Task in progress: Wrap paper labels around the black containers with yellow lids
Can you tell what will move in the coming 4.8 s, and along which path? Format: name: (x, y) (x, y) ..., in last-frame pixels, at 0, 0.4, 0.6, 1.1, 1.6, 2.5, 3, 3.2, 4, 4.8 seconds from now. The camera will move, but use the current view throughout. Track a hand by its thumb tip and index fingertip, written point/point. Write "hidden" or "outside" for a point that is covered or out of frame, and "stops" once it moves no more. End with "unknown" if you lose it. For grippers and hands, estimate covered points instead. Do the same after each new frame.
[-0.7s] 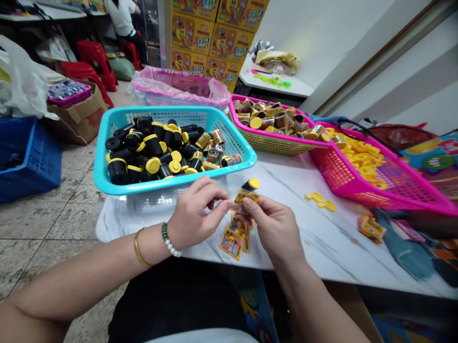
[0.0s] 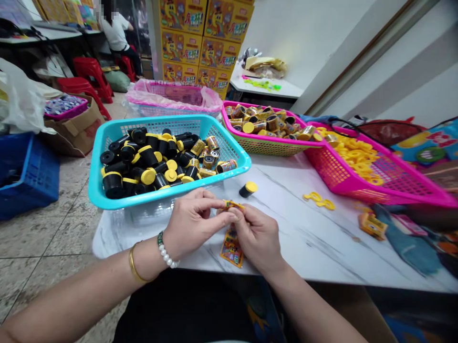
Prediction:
black container with yellow lid: (248, 190) (248, 190) (249, 189) (250, 200) (240, 205) (240, 208) (240, 210) (243, 208) (231, 207) (226, 207)
orange printed label sleeve: (234, 206) (229, 216) (231, 228) (225, 201) (223, 200) (223, 201) (225, 204) (229, 204) (225, 203) (222, 206)
left hand: (236, 214)/(232, 208) (230, 209)/(222, 216) (232, 220)/(226, 221) (220, 198)/(222, 200) (222, 196)/(220, 201) (217, 198)/(223, 202) (223, 197)/(220, 203) (226, 199)/(222, 205) (245, 211)/(234, 207) (233, 207)/(224, 203)
right hand: (230, 208)/(230, 226) (243, 199)/(244, 186) (248, 193)/(245, 184) (249, 206)/(245, 193) (238, 212)/(240, 199) (236, 214)/(241, 204) (236, 217)/(242, 206) (238, 213)/(241, 205) (234, 219)/(236, 195) (232, 216)/(233, 209)

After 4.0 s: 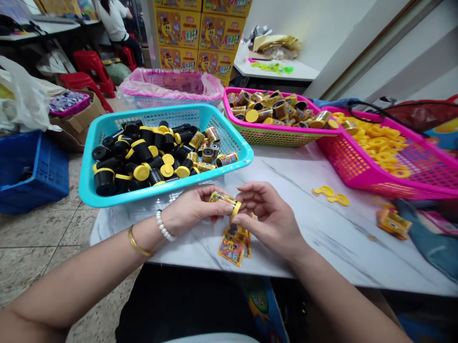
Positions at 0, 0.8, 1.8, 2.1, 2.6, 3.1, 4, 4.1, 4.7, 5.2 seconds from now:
black container with yellow lid: (228, 205) (224, 205) (226, 202) (226, 207) (230, 207) (224, 208) hidden hidden (216, 150) (216, 150)
black container with yellow lid: hidden hidden hidden hidden hidden hidden hidden hidden (275, 188) (259, 188)
orange printed label sleeve: (222, 201) (220, 203) (224, 202) (225, 207) (230, 206) (224, 207) hidden hidden (214, 154) (214, 154)
left hand: (242, 210)/(233, 204) (231, 205)/(223, 199) (236, 203)/(229, 198) (232, 190)/(223, 200) (235, 192)/(225, 212) (230, 185)/(227, 208) (222, 210)/(215, 215) (225, 216)/(220, 219) (229, 220)/(230, 225) (225, 214)/(228, 218)
right hand: (232, 217)/(235, 192) (231, 214)/(231, 207) (229, 212)/(232, 202) (230, 210)/(224, 193) (234, 208)/(234, 201) (223, 220)/(219, 207) (177, 161)/(179, 154) (180, 153)/(183, 149) (264, 189)/(265, 183) (231, 212)/(237, 231)

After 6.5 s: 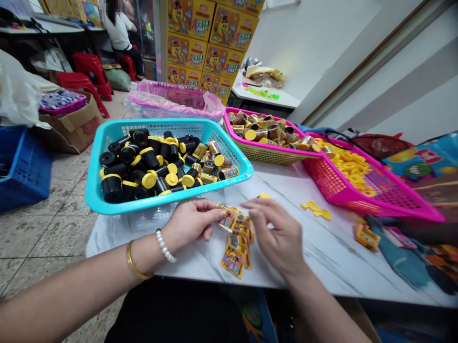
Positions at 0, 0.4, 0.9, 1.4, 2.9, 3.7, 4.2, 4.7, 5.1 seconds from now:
black container with yellow lid: (263, 197) (274, 206) (249, 213) (248, 220) (226, 218) (226, 225) (225, 224) (226, 199) (227, 183)
orange printed label sleeve: (228, 217) (226, 214) (226, 212) (230, 215) (222, 217) (226, 223) (226, 222) (227, 199) (227, 183)
left hand: (227, 212)/(225, 216) (220, 212)/(221, 216) (221, 208)/(221, 212) (228, 209)/(222, 212) (235, 228)/(236, 219) (235, 205)/(224, 225) (231, 198)/(223, 221) (244, 219)/(226, 223) (237, 263)/(235, 252)
right hand: (251, 208)/(242, 205) (271, 210)/(273, 200) (248, 217)/(252, 210) (246, 227)/(255, 216) (232, 227)/(233, 217) (232, 231)/(231, 224) (230, 229)/(221, 226) (224, 148)/(218, 149) (191, 182)/(177, 184)

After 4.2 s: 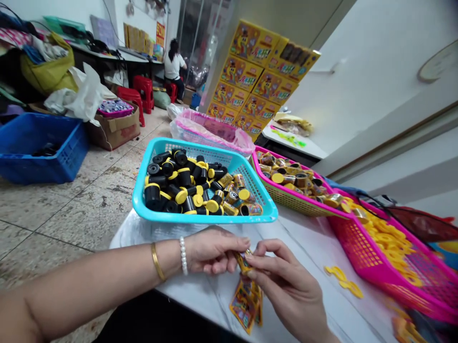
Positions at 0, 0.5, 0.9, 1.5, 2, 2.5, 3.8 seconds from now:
black container with yellow lid: (245, 262) (248, 237) (251, 220) (254, 198) stops
orange printed label sleeve: (244, 260) (248, 236) (251, 219) (254, 198) stops
orange printed label sleeve: hidden hidden hidden hidden hidden (245, 278) (255, 257)
left hand: (257, 237)/(243, 258) (267, 264)/(243, 261) (248, 311)/(247, 298) (244, 273)/(245, 276) (237, 269)/(232, 271) (234, 265)/(231, 268) (251, 251)/(246, 254)
right hand: (251, 270)/(246, 264) (256, 186)/(249, 184) (216, 207)/(203, 205) (277, 244)/(278, 229) (286, 287)/(278, 281) (283, 277)/(274, 279) (251, 258)/(250, 287)

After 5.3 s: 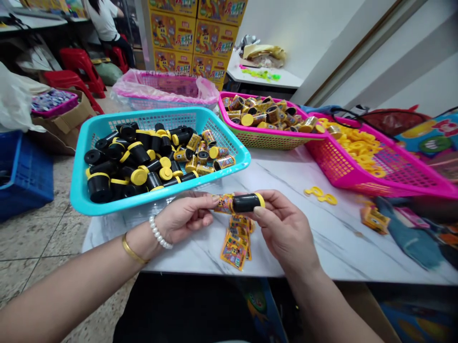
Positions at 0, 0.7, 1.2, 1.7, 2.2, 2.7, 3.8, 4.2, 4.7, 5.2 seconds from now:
black container with yellow lid: (248, 202) (243, 205) (244, 208) (242, 204) (246, 207) (250, 206) (250, 214) (251, 212) (224, 213) (223, 211)
orange printed label sleeve: (224, 203) (222, 200) (221, 199) (221, 201) (222, 203) (226, 202) (227, 206) (238, 207) (219, 210) (219, 210)
left hand: (221, 200)/(216, 205) (219, 195)/(216, 199) (220, 194)/(219, 197) (225, 199)/(222, 203) (218, 195)/(218, 206) (226, 199)/(218, 198) (225, 199)/(217, 204) (228, 199)/(221, 197) (242, 220)/(231, 212) (234, 215)/(227, 210)
right hand: (251, 205)/(252, 197) (252, 204)/(240, 200) (246, 210)/(248, 205) (247, 204)/(247, 200) (246, 211)/(254, 204) (248, 208)/(258, 203) (246, 219)/(261, 209) (247, 220)/(263, 208) (231, 221)/(229, 213) (233, 223)/(231, 211)

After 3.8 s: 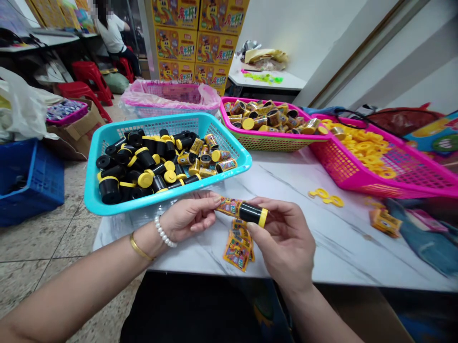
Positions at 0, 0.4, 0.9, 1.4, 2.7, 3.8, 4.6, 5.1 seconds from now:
black container with yellow lid: (252, 214) (253, 213) (227, 214) (225, 212) (223, 213) (219, 218) (222, 217) (223, 210)
orange printed label sleeve: (229, 207) (240, 208) (222, 211) (222, 211) (220, 209) (219, 215) (220, 215) (219, 208)
left hand: (227, 200)/(220, 205) (230, 200)/(224, 198) (244, 220)/(234, 213) (236, 216)/(230, 211) (234, 203)/(223, 217) (234, 196)/(221, 218) (233, 204)/(219, 214) (237, 209)/(227, 205)
right hand: (248, 219)/(262, 209) (248, 220)/(264, 209) (234, 222)/(232, 214) (235, 224)/(233, 212) (231, 216)/(232, 213) (229, 222)/(224, 222) (229, 222)/(226, 208) (231, 220)/(231, 209)

